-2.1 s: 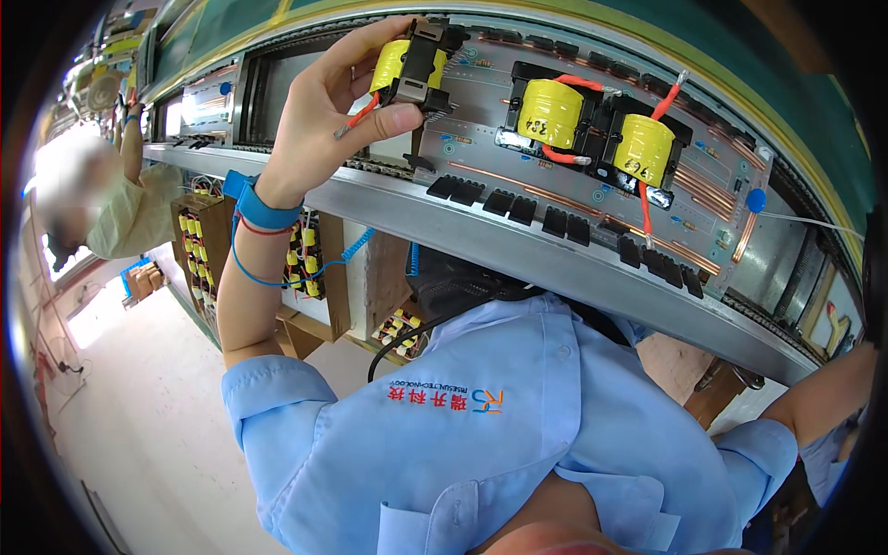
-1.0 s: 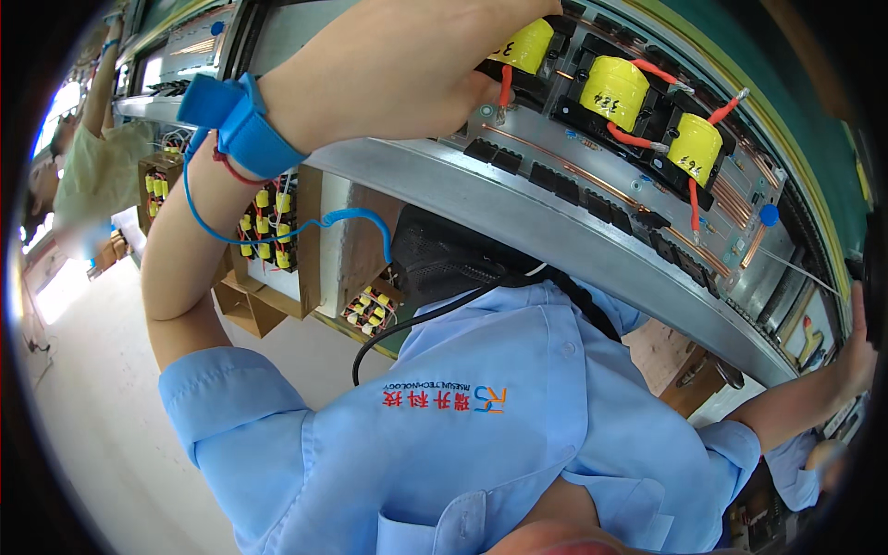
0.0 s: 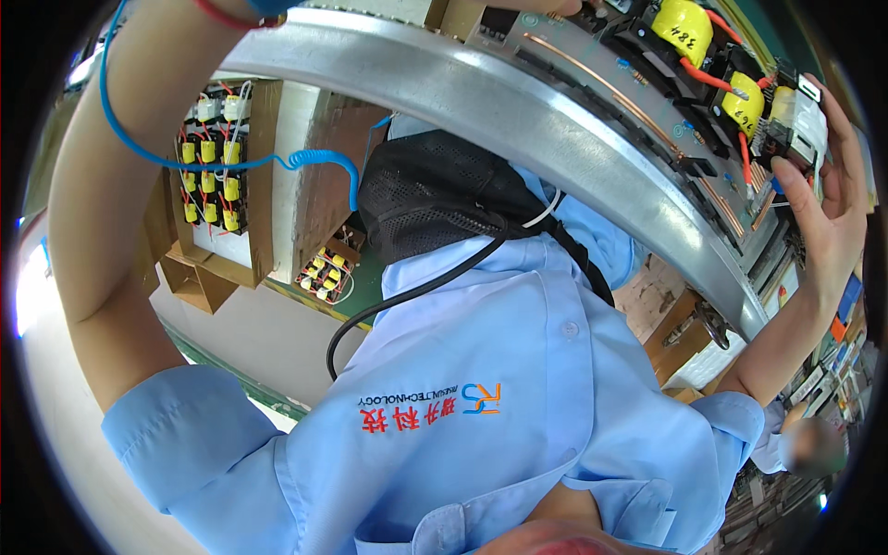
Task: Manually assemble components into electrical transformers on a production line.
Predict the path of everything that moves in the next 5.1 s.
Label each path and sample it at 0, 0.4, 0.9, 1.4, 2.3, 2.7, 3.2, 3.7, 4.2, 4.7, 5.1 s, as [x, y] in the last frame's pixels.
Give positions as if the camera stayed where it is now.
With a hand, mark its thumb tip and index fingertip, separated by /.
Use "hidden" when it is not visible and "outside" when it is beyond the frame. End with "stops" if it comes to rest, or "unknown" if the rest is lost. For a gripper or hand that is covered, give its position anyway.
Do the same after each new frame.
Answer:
yellow transformer with red leads: hidden hidden hidden hidden outside outside outside [550, 25] [544, 20] [545, 1] outside
white-taped transformer with long white wires: [796, 125] [798, 122] [790, 113] [789, 116] [791, 122] [846, 207] [838, 198] [844, 183] [850, 166] hidden [829, 145]
left hand: outside outside outside [565, 3]/outside [571, 14]/outside unknown
right hand: [778, 160]/[810, 89] [782, 155]/[807, 83] [780, 147]/[798, 74] [780, 151]/[800, 80] [783, 155]/[805, 80] unknown

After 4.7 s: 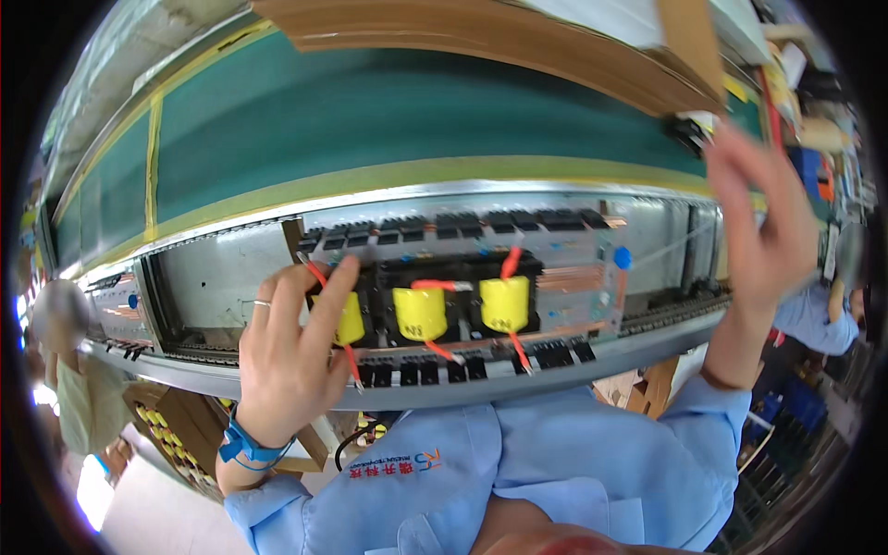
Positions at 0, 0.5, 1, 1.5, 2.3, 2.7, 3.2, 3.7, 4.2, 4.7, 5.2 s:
yellow transformer with red leads: [344, 316] [327, 297] [325, 298] [331, 290] [329, 292] [330, 294] [333, 294] [337, 295] [326, 290] stops
white-taped transformer with long white wires: [692, 130] [684, 96] [677, 111] [691, 100] [709, 155] [728, 145] [623, 257] [619, 264] [580, 263] [572, 265] [570, 272]
left hand: [332, 347]/[348, 262] [338, 322]/[335, 250] [338, 321]/[337, 254] [336, 321]/[337, 254] [341, 319]/[343, 247] [340, 317]/[342, 253] [346, 321]/[351, 259] [332, 320]/[352, 268] [330, 312]/[338, 252] [331, 316]/[342, 260] [334, 311]/[342, 260]
right hand: [709, 172]/[711, 127] [691, 127]/[694, 60] [696, 141]/[684, 81] [667, 131]/[676, 66] [719, 219]/[724, 125] [721, 187]/[737, 106] [627, 295]/[627, 212] [634, 297]/[614, 222] [600, 289]/[571, 228] [592, 292]/[562, 231] [572, 303]/[563, 223]

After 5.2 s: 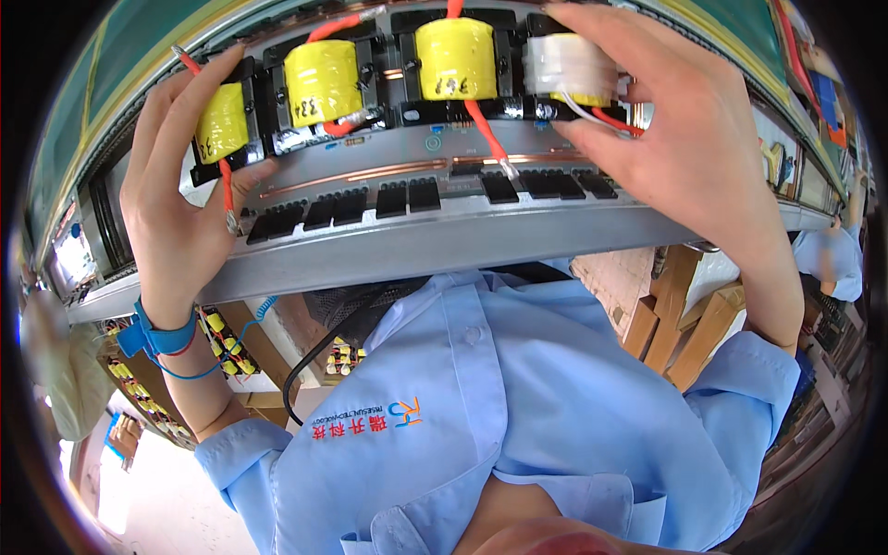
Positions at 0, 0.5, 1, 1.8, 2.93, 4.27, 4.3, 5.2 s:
yellow transformer with red leads: [223, 122] [217, 121] [213, 126] [192, 143] [196, 139] [220, 123] [222, 115] [214, 122]
white-taped transformer with long white wires: [570, 68] [573, 65] [573, 65] [573, 65] [573, 65] [563, 63] [562, 59] [545, 62]
left hand: [247, 158]/[240, 59] [237, 164]/[212, 69] [246, 181]/[215, 132] [267, 181]/[212, 139] [267, 153]/[206, 64] [250, 95]/[195, 64] [251, 88]/[195, 57] [466, 110]/[457, 23]
right hand: [579, 117]/outside [655, 126]/[637, 30] [659, 162]/[663, 109] unknown

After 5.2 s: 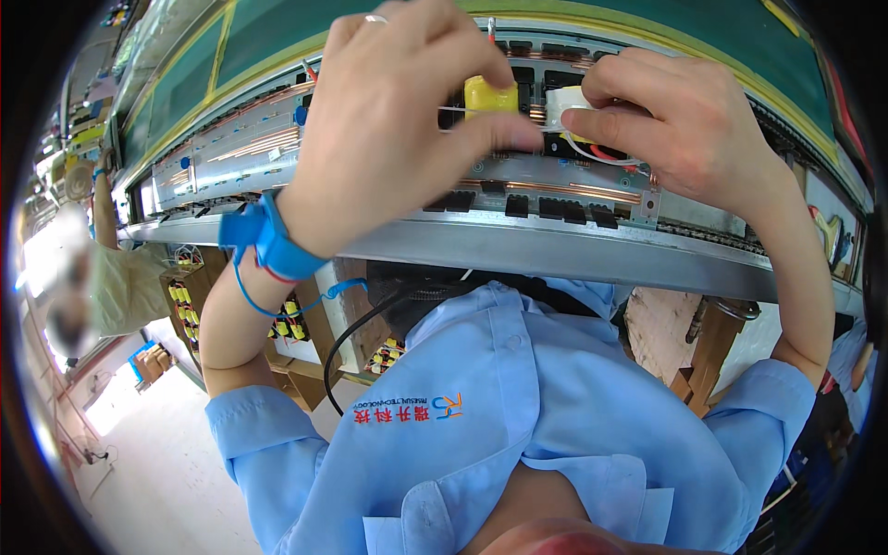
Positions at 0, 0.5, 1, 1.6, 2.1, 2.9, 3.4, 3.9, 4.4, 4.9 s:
yellow transformer with red leads: [333, 119] [329, 120] [329, 120] [329, 120] [329, 120] [329, 120] [329, 138] hidden hidden hidden
white-taped transformer with long white wires: [569, 111] [583, 111] [579, 111] [571, 114] [586, 117] [614, 124] hidden hidden hidden hidden
grey circuit board with copper bars: [479, 139] [479, 139] [479, 139] [479, 139] [479, 139] [479, 139] [447, 148] [501, 153] [729, 187] [821, 239]
grey circuit board with copper bars: [250, 153] [250, 153] [250, 153] [250, 153] [250, 153] [250, 153] [250, 153] [250, 153] [278, 130] [289, 123]
left hand: [499, 142]/[490, 81] [525, 149]/[575, 126] [569, 154]/[573, 125] [582, 123]/[616, 94] [604, 151]/[624, 106] [587, 181]/[601, 148] [322, 231]/[309, 218] [311, 243]/[299, 232] [179, 187]/[183, 184] [205, 187]/[200, 195]
right hand: [612, 142]/[584, 114] [643, 198]/[614, 129] [636, 122]/[609, 98] [627, 107]/[639, 107] [627, 103]/[641, 102] [752, 71]/[747, 35] [320, 145]/[271, 147] [369, 125]/[344, 120] [689, 141]/[666, 130] [814, 214]/[802, 192]

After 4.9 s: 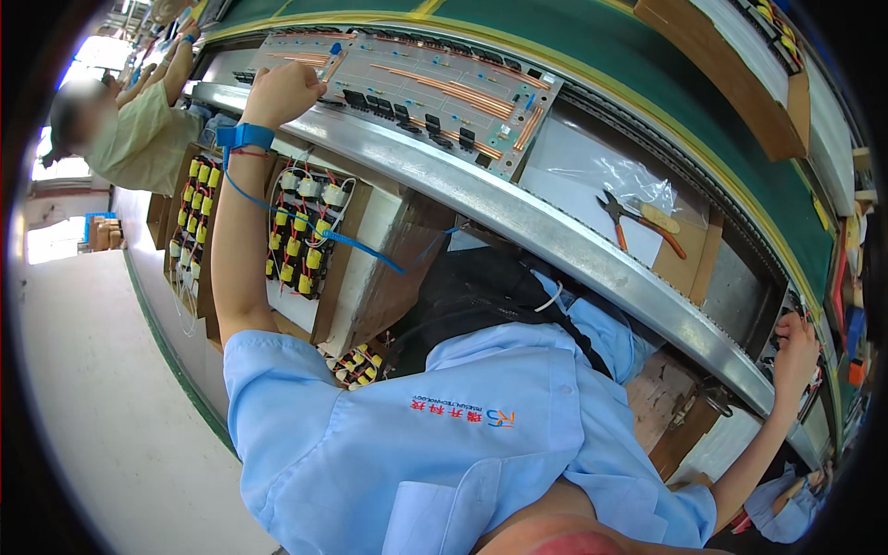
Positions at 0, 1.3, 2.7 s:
grey circuit board with copper bars: [791, 361] [830, 376] hidden
grey circuit board with copper bars: [437, 94] [606, 182] [606, 182]
left hand: [323, 88]/[308, 93] outside [712, 42]/[708, 30]
right hand: [789, 345]/[785, 328] [768, 59]/[762, 55] [753, 14]/[756, 8]

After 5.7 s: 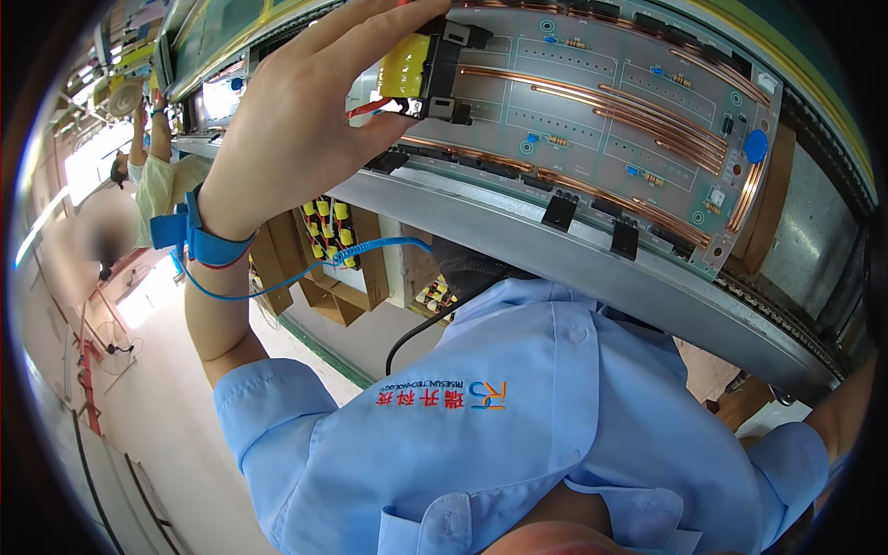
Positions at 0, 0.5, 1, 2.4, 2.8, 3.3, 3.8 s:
yellow transformer with red leads: [420, 69] [447, 66] [477, 63] [607, 127] [580, 102] [572, 101] [580, 78]
yellow transformer with red leads: hidden hidden hidden [750, 161] [732, 149] [709, 142] [702, 127]
left hand: [383, 109]/[439, 9] [433, 128]/[465, 4] [450, 105]/[502, 6] [575, 120]/[602, 8] [549, 138]/[587, 27] [556, 170]/[627, 73] [535, 118]/[605, 39]

